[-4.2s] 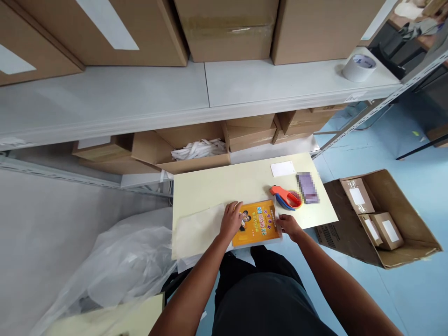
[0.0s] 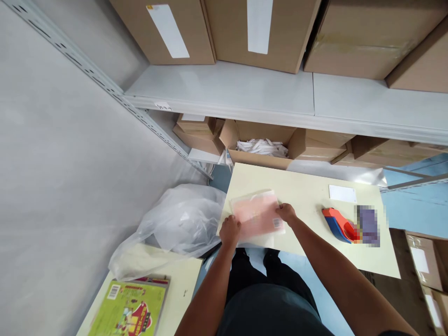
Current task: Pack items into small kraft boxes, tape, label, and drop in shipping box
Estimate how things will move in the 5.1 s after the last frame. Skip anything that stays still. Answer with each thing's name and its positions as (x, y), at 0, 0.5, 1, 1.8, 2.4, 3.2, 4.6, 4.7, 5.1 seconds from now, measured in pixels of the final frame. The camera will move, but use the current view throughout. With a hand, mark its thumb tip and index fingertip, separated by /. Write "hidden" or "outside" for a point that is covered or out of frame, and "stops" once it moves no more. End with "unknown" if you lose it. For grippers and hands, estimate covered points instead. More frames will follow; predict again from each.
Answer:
orange book in translucent sleeve: (256, 216) (259, 213) (258, 229) (256, 228) (250, 206) (245, 189) (252, 180) stops
left hand: (237, 223)/(235, 219) (240, 215)/(236, 214) (238, 219)/(237, 215) (239, 218)/(240, 210) (233, 206)/(231, 200) (246, 200)/(238, 197) (266, 304)/(263, 285) (257, 307)/(254, 291) outside
right hand: (277, 212)/(277, 213) (277, 207)/(279, 205) (278, 232)/(280, 229) (278, 232)/(281, 233) (270, 205)/(271, 202) (253, 194)/(255, 192) unknown

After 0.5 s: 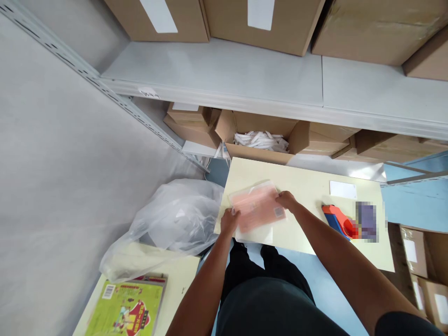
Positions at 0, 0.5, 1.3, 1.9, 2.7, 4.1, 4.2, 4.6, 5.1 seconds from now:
orange book in translucent sleeve: (257, 208) (257, 225) (255, 225) (248, 202) (243, 184) (248, 178) stops
left hand: (238, 212)/(234, 211) (236, 216)/(235, 211) (238, 217)/(238, 207) (231, 204)/(228, 196) (244, 197)/(236, 193) (264, 298)/(261, 280) (256, 302)/(252, 286) outside unknown
right hand: (276, 203)/(279, 202) (277, 229)/(280, 226) (278, 230)/(281, 230) (269, 202)/(270, 199) (252, 191)/(254, 187) unknown

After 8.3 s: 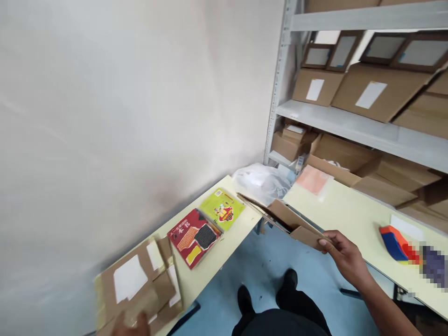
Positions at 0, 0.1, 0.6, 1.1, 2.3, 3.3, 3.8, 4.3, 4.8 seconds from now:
small kraft box with white labels: (287, 222) (293, 221) (345, 229) (351, 222) (350, 217) (357, 216) (352, 217) (354, 218) (356, 220)
bunch of flattened kraft boxes: (132, 285) (139, 274) hidden hidden hidden hidden hidden hidden hidden
left hand: (160, 287)/(150, 285) (194, 261)/(185, 252) (333, 200)/(325, 196) (344, 195)/(338, 195) (344, 211)/(350, 205) (351, 201)/(352, 196) (350, 196)/(352, 193) (353, 207)/(358, 190) (354, 212)/(355, 192)
right hand: (320, 238)/(320, 239) (334, 235)/(332, 236) (428, 246)/(415, 244) (424, 228)/(418, 225) (388, 207)/(392, 195) (409, 210)/(399, 204) (393, 211)/(390, 213) (393, 211)/(393, 209) (402, 222)/(400, 221)

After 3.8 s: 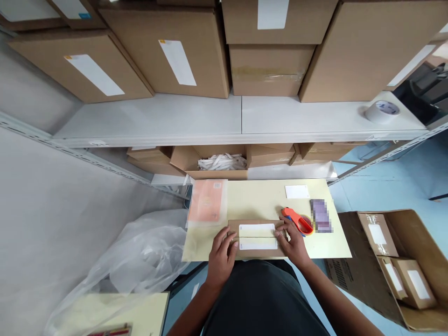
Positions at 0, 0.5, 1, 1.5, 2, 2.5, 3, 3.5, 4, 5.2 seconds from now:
small kraft box with white labels: (257, 238) (258, 239) (259, 242) (257, 237) (259, 235) (248, 242) (251, 237) (255, 237) (256, 237) (263, 245)
orange and blue tape dispenser: (298, 221) (298, 221) (297, 221) (297, 221) (298, 219) (275, 234) (267, 237) (262, 233) (261, 234) (279, 218)
left hand: (234, 243)/(236, 234) (243, 256)/(237, 236) (247, 262)/(236, 238) (246, 257)/(236, 234) (245, 254)/(238, 233) (228, 239)/(238, 236) (226, 234)/(232, 240) (223, 235)/(229, 237) (236, 251)/(228, 231) (254, 246)/(244, 221)
right hand: (277, 233)/(277, 231) (278, 230)/(279, 218) (290, 228)/(290, 219) (290, 230)/(294, 224) (301, 231)/(298, 231) (277, 244)/(279, 244) (264, 245)/(265, 243) (254, 239)/(255, 238) (253, 238)/(254, 236) (271, 232)/(276, 227)

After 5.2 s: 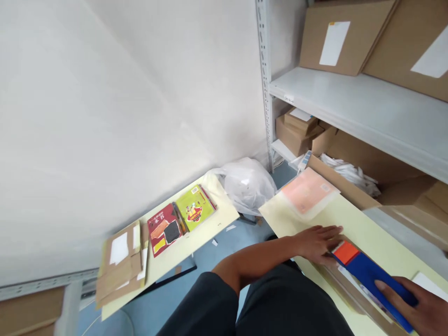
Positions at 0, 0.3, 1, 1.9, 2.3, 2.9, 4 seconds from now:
small kraft box with white labels: (354, 280) (358, 280) (353, 258) (356, 260) (351, 253) (347, 261) (344, 265)
orange and blue tape dispenser: (371, 278) (371, 278) (414, 311) (410, 309) outside outside (388, 315)
left hand: (340, 268)/(346, 239) (331, 278)/(357, 244) (316, 251)/(340, 226) (334, 266)/(368, 246) (328, 255)/(363, 244) (323, 261)/(358, 257) (322, 259)/(358, 267)
right hand: (377, 283)/(380, 285) (374, 281)/(378, 285) (439, 325)/(440, 331) (438, 329)/(438, 330) outside outside (392, 313)/(397, 325)

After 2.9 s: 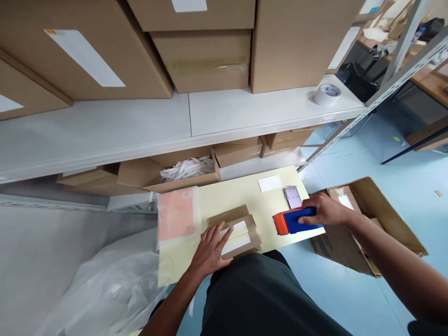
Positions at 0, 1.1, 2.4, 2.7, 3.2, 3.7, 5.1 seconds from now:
small kraft box with white labels: (234, 235) (237, 238) (230, 241) (230, 220) (229, 225) (235, 231) (234, 229)
orange and blue tape dispenser: (297, 220) (272, 225) (275, 215) stops
left hand: (229, 254)/(233, 227) (228, 253)/(239, 231) (210, 244)/(207, 240) (211, 251)/(202, 234) (210, 239)/(209, 232) (200, 242)/(210, 237) (167, 227)/(155, 226)
right hand: (300, 222)/(306, 217) (268, 227)/(275, 225) (255, 236)/(254, 225) (264, 241)/(259, 228) (256, 234)/(256, 228) (263, 234)/(260, 231) (184, 284)/(176, 272)

